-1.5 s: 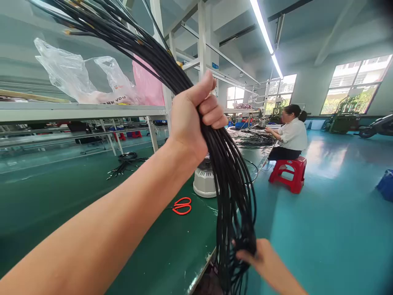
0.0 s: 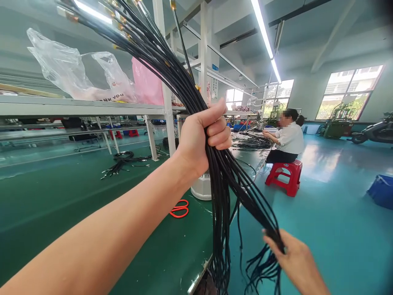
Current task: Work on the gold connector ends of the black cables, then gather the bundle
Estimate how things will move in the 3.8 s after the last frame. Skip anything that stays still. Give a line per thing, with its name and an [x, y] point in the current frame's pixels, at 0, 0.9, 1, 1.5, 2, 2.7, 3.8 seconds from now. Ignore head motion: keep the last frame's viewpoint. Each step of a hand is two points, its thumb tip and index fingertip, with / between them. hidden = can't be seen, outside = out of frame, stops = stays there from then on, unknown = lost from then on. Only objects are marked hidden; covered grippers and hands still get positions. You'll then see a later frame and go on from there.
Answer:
bundle of black cables: [218, 156] [208, 156] [208, 155] [205, 157] [190, 160] [189, 158] [183, 154]
left hand: [224, 102]/[214, 119] [204, 106]/[199, 119] [204, 104]/[200, 117] [202, 99]/[194, 115] [189, 98]/[187, 108] [179, 111]/[175, 122] [168, 104]/[159, 115]
right hand: [273, 231]/[271, 227] [268, 245]/[268, 244] [267, 247]/[268, 247] [251, 274]/[244, 266] unknown

